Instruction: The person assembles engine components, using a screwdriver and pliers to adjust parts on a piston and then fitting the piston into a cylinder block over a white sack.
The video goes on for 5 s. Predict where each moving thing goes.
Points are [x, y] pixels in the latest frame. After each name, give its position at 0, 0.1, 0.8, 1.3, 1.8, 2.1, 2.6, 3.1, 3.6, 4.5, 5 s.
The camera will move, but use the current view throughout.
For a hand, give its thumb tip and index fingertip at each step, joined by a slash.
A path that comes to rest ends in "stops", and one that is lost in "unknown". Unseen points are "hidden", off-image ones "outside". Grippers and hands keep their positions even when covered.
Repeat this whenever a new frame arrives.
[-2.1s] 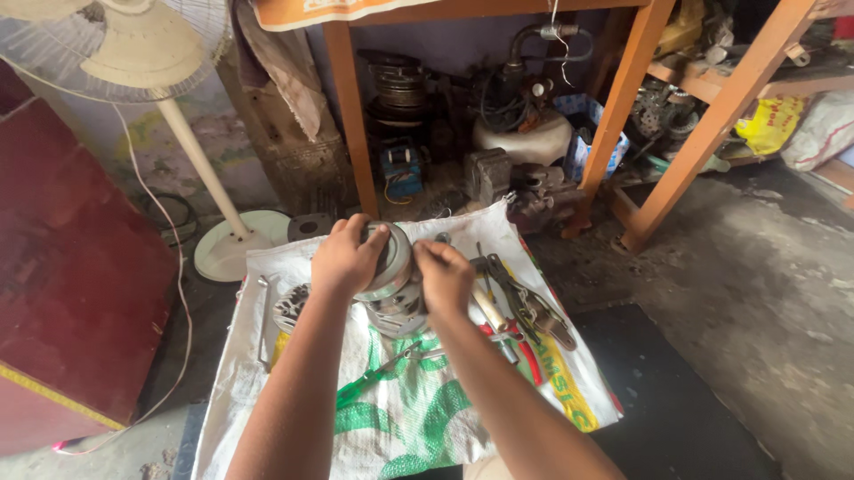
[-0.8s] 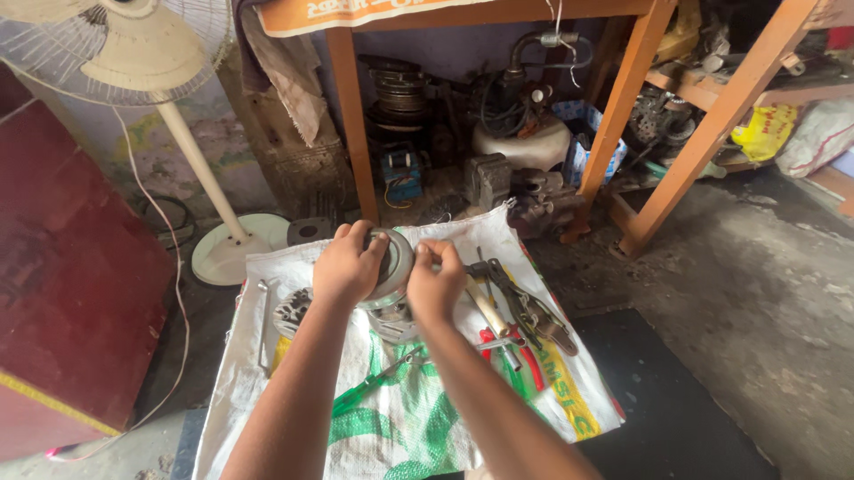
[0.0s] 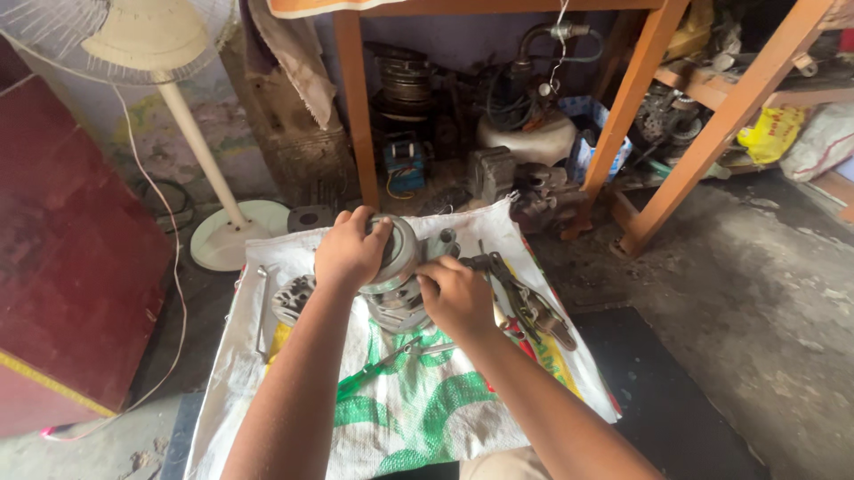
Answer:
left hand: [385, 221]/[371, 212] [387, 221]/[374, 214] [386, 222]/[374, 217] [388, 224]/[376, 216] [390, 226]/[376, 216] [392, 228]/[379, 217] [392, 230]/[380, 220] stops
right hand: [419, 280]/[415, 271] [419, 288]/[415, 277] [438, 293]/[437, 278] [438, 320]/[433, 260] [443, 313]/[432, 229] [455, 334]/[435, 258] [446, 304]/[440, 229] [473, 300]/[440, 247] [460, 328]/[428, 268] [465, 341]/[436, 274] [468, 341]/[433, 278]

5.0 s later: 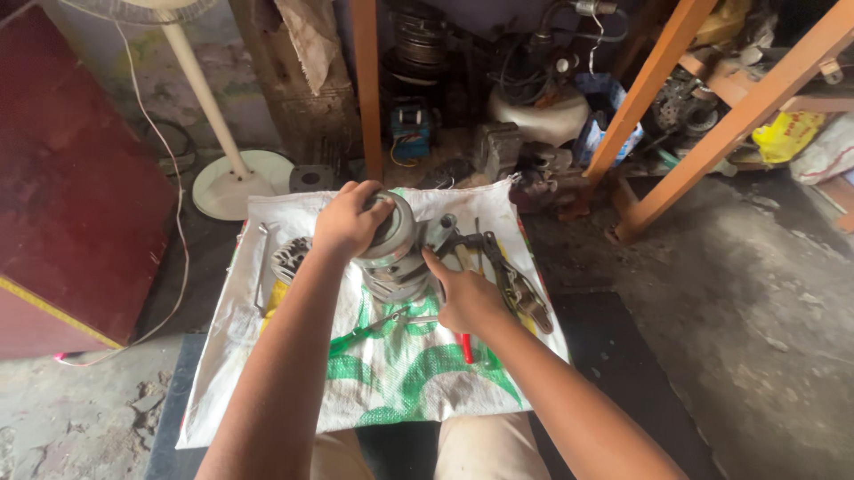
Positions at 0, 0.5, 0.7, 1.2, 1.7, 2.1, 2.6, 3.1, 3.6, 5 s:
right hand: [455, 314]/[428, 250] [452, 305]/[425, 239] [448, 293]/[424, 228] [461, 303]/[431, 242] [458, 310]/[433, 247] [457, 298]/[432, 236] [452, 275]/[440, 211] [463, 272]/[441, 226] [457, 279]/[434, 234] [466, 243]/[461, 235]

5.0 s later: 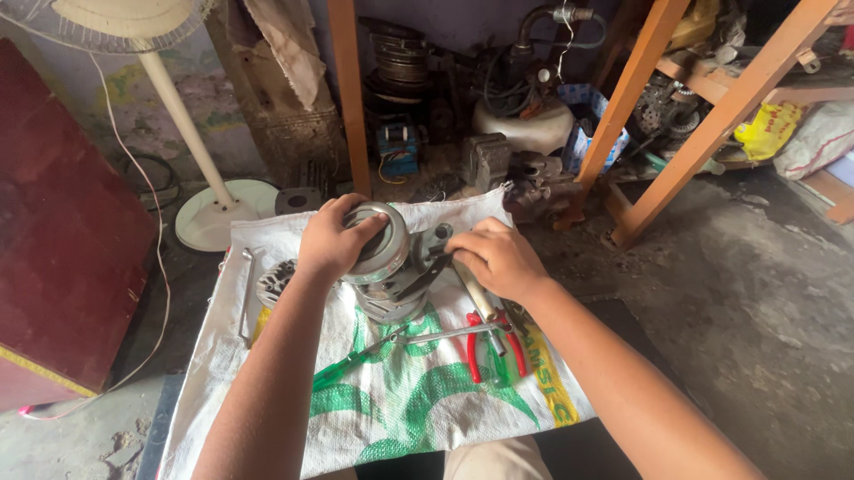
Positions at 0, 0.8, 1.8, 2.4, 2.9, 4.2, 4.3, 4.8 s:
right hand: [456, 255]/[451, 247] [449, 278]/[429, 254] [463, 276]/[439, 244] [465, 268]/[442, 245] [456, 266]/[433, 256] [463, 275]/[436, 256] [459, 276]/[433, 253] [441, 285]/[423, 248]

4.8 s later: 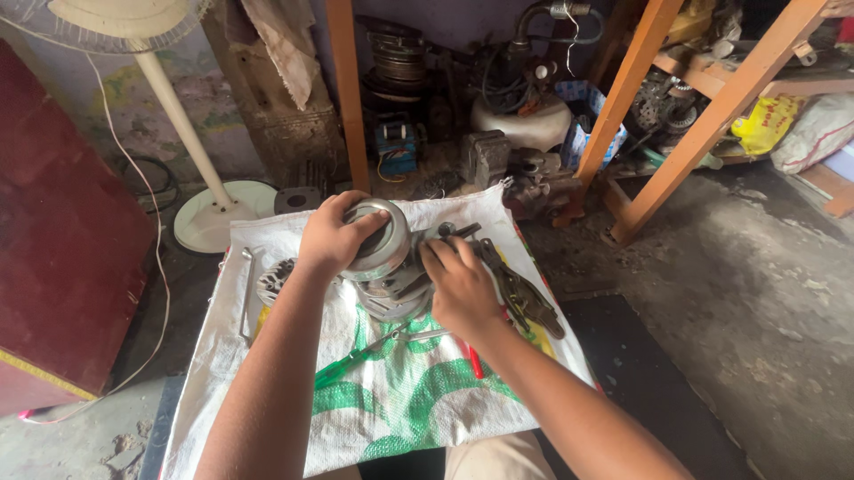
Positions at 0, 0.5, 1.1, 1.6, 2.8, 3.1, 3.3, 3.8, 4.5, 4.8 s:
right hand: [443, 282]/[424, 245] [447, 282]/[423, 260] [414, 294]/[401, 286] [405, 302]/[403, 275] [410, 304]/[410, 283] [414, 310]/[407, 286] [446, 288]/[437, 249] [428, 303]/[415, 258] [427, 299]/[400, 290] [432, 293]/[400, 281]

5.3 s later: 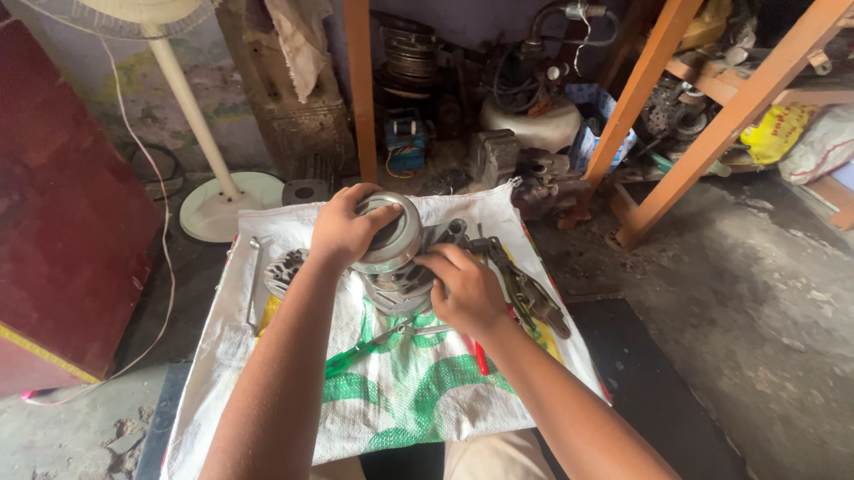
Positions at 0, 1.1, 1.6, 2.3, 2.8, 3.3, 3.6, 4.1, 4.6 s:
right hand: [435, 281]/[418, 257] [431, 279]/[413, 267] [419, 292]/[407, 282] [398, 307]/[407, 279] [430, 279]/[438, 249] [439, 264]/[442, 257] [433, 247]/[436, 238] [412, 305]/[419, 246] [425, 310]/[424, 251]

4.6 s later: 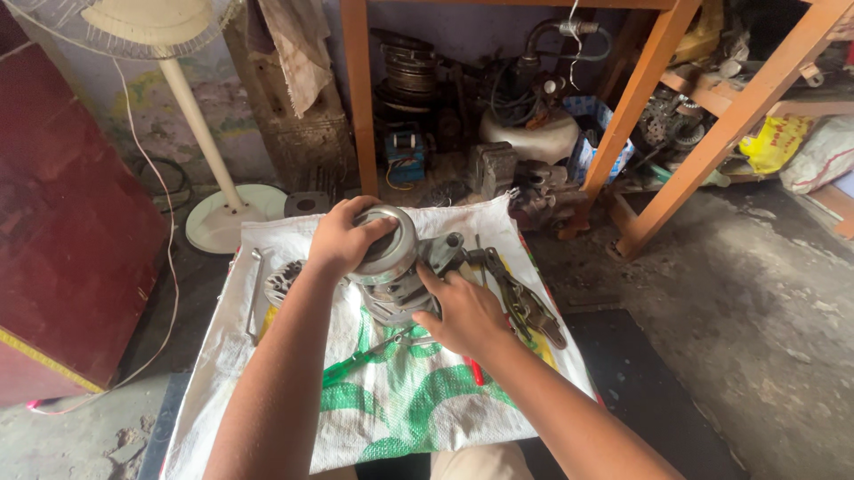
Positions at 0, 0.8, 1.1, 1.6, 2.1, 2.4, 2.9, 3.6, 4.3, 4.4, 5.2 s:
right hand: [420, 321]/[420, 262] [449, 305]/[431, 270] [434, 274]/[429, 267] [439, 294]/[419, 245] [430, 288]/[422, 242] [439, 284]/[421, 243] [441, 297]/[412, 244] [455, 306]/[421, 244] [447, 300]/[414, 243] [454, 306]/[415, 250] [440, 292]/[415, 244]

